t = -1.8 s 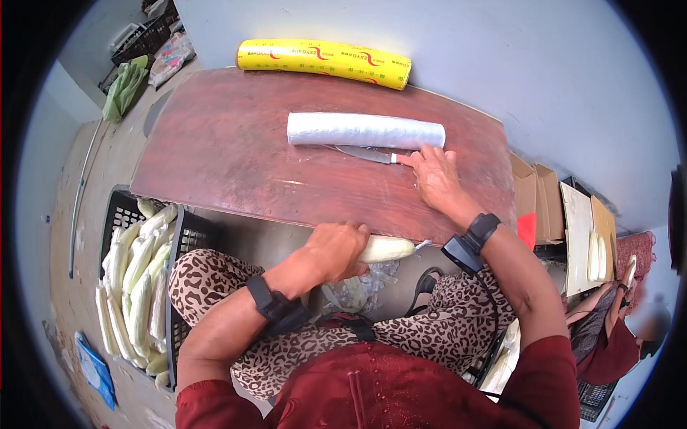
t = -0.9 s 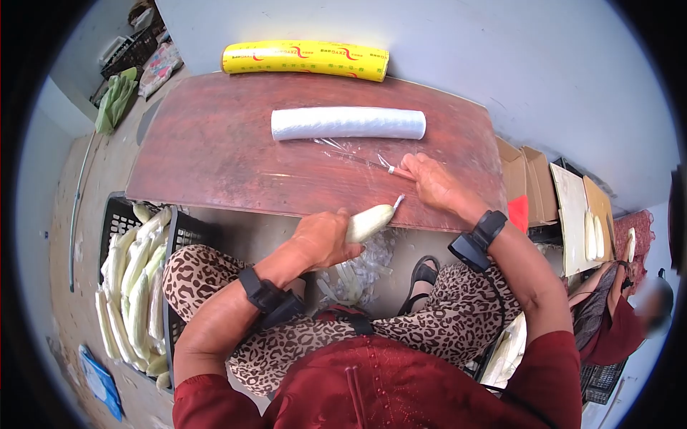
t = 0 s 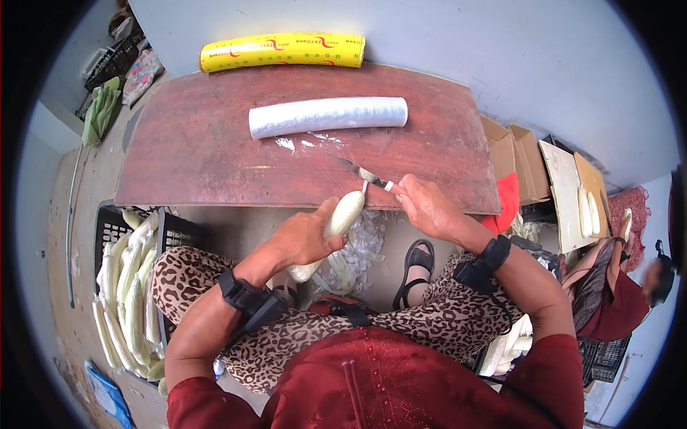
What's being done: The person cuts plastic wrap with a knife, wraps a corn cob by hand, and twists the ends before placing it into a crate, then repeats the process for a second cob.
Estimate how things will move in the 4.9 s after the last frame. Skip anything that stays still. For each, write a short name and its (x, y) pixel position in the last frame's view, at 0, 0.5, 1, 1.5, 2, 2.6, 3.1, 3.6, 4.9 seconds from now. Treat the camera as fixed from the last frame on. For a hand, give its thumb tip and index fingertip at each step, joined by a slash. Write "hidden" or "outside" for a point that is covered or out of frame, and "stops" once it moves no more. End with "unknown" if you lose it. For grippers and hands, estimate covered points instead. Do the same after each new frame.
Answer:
knife with orange handle: (382, 183) (377, 197) (371, 196) (399, 217) (393, 209) (382, 209) (385, 211) (400, 211) (398, 174)
pale corn cob: (333, 231) (330, 234) (338, 234) (337, 235) (335, 235) (339, 235) (331, 235) (328, 234) (349, 208)
left hand: (342, 243)/(330, 197) (343, 244)/(328, 205) (337, 254)/(339, 203) (337, 252)/(335, 205) (336, 251)/(332, 205) (336, 254)/(333, 207) (329, 252)/(327, 206) (327, 252)/(326, 207) (337, 233)/(334, 189)
right hand: (401, 196)/(408, 192) (399, 216)/(399, 205) (395, 220)/(393, 209) (422, 240)/(420, 229) (406, 228)/(412, 220) (401, 233)/(402, 223) (409, 232)/(406, 222) (417, 233)/(420, 223) (406, 173)/(398, 194)

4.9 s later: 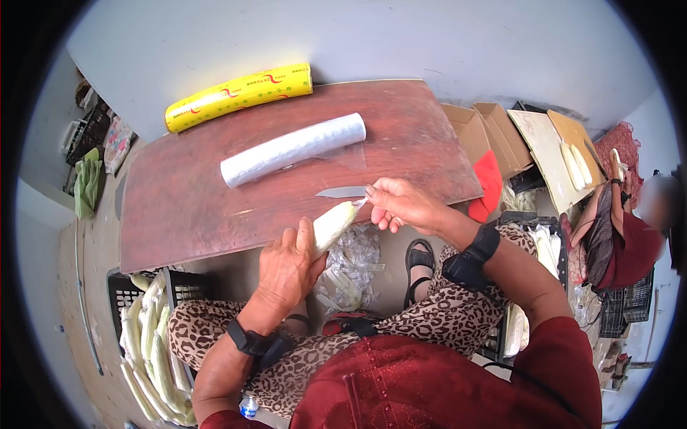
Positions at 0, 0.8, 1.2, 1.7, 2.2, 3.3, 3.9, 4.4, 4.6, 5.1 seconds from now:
pale corn cob: (325, 233) (334, 252) (334, 249) (338, 239) (339, 241) (361, 212) (407, 161) (406, 174) (400, 194) (427, 194)
left hand: (321, 258)/(306, 220) (343, 263)/(336, 244) (341, 255)/(341, 239) (340, 260)/(330, 234) (343, 260)/(334, 234) (352, 182)/(377, 198) (392, 248)/(381, 174) (405, 241)/(382, 178) (422, 265)/(396, 186) (430, 248)/(417, 177)
right hand: (368, 187)/(369, 207) (368, 205)/(370, 204) (370, 180)/(370, 187) (367, 185)/(382, 214) (369, 201)/(377, 211) (348, 166)/(361, 144) (411, 105)/(409, 102) (407, 113)/(400, 116) (387, 129)/(375, 137) (413, 123)/(400, 124)

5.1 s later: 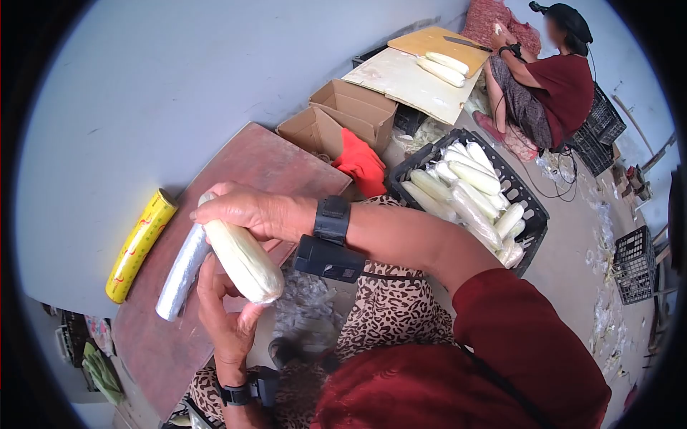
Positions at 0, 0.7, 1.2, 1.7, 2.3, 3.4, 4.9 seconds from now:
pale corn cob: (242, 254) (464, 186) (451, 214) (450, 215) hidden hidden hidden
left hand: (267, 294)/(215, 256) (258, 299)/(248, 276) (262, 304)/(254, 282) (261, 304)/(252, 282) (250, 318)/(240, 297) (256, 318)/(246, 301) (257, 309)/(245, 300)
right hand: (195, 216)/(198, 217) (447, 170)/(446, 144) (440, 210)/(438, 186) (436, 216)/(435, 191) (440, 220)/(437, 191) (456, 176)/(455, 161) (455, 78)/(470, 75)

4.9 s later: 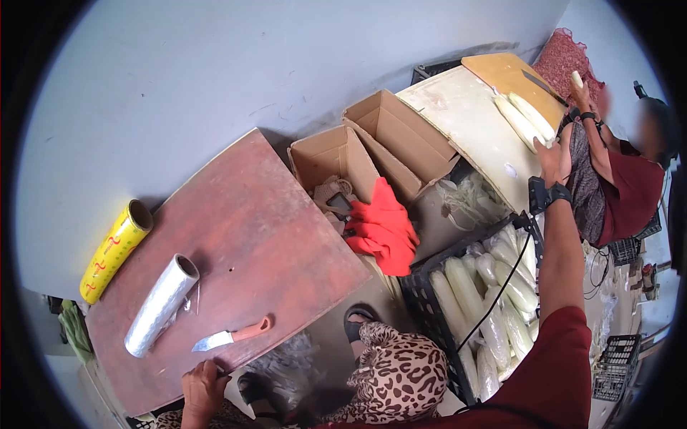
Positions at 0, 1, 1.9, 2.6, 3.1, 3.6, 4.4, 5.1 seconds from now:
pale corn cob: (520, 124) (516, 130) (256, 343) (138, 421) (132, 397) (124, 398) (143, 392) (117, 372)
left hand: (228, 381)/(216, 372) (226, 381)/(216, 374) (189, 371)/(191, 367) (107, 416)/(121, 400) (103, 388)/(116, 373) (97, 395)/(108, 372) (167, 416)/(137, 382) (144, 408)/(138, 386)
right hand: (534, 139)/(549, 140) (520, 142)/(526, 152) (319, 357)/(329, 300) (105, 386)/(130, 378) (153, 426)/(157, 410) outside (126, 407)/(131, 373) (113, 348)/(126, 335)

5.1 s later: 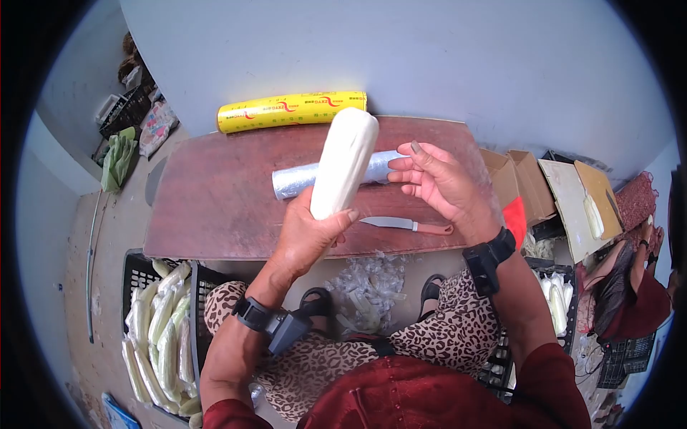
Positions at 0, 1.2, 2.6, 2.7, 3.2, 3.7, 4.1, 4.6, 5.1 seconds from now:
knife with orange handle: (411, 225) (411, 225) (420, 223) (424, 222) (445, 211) stops
pale corn cob: (341, 167) (244, 178) (357, 188) (358, 189) (358, 187) (358, 189) (358, 190) stops
roll of clear plastic wrap: (313, 177) (346, 172) (339, 177) (339, 177) (339, 177) (340, 177) (341, 177) (339, 176) (346, 174)
left hand: (357, 212)/(343, 196) (259, 178)/(260, 187) (360, 219)/(346, 207) (359, 219)/(346, 207) (360, 218)/(347, 208) (360, 221)/(347, 207) (359, 222)/(345, 209) (357, 221)/(340, 205) (356, 225)/(338, 206)
right hand: (414, 145)/(398, 152) (394, 195)/(393, 198) (425, 231)/(426, 219) (433, 227)/(431, 219) (421, 197)/(415, 190) (411, 198)/(407, 198) (423, 204)/(417, 203) (420, 207)/(418, 207) (411, 216)/(400, 209)

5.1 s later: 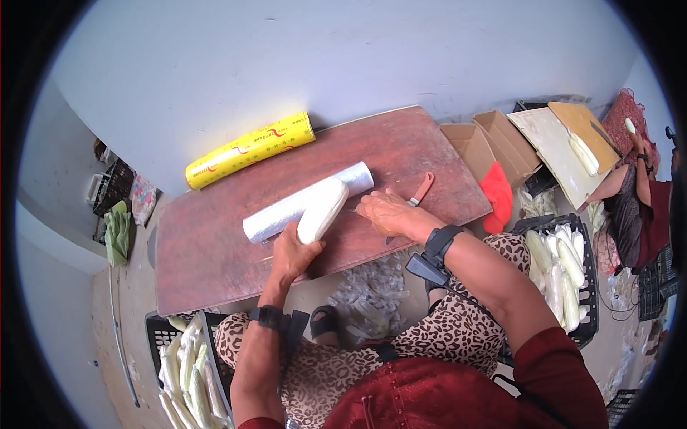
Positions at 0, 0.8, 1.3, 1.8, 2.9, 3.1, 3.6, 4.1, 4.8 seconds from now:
pale corn cob: (320, 214) (337, 209) (330, 216) (328, 217) (315, 227) stops
left hand: (322, 243)/(305, 230) (327, 235)/(316, 210) (319, 238)/(309, 219) (319, 240)/(310, 216) (253, 239)/(262, 246) (260, 230)/(266, 241) (256, 249)/(258, 250) (266, 246)/(264, 233) (261, 246)/(262, 238)
right hand: (377, 218)/(366, 214) (383, 225)/(369, 218) (383, 225)/(375, 222) (351, 222)/(336, 202) (346, 214)/(333, 207) stops

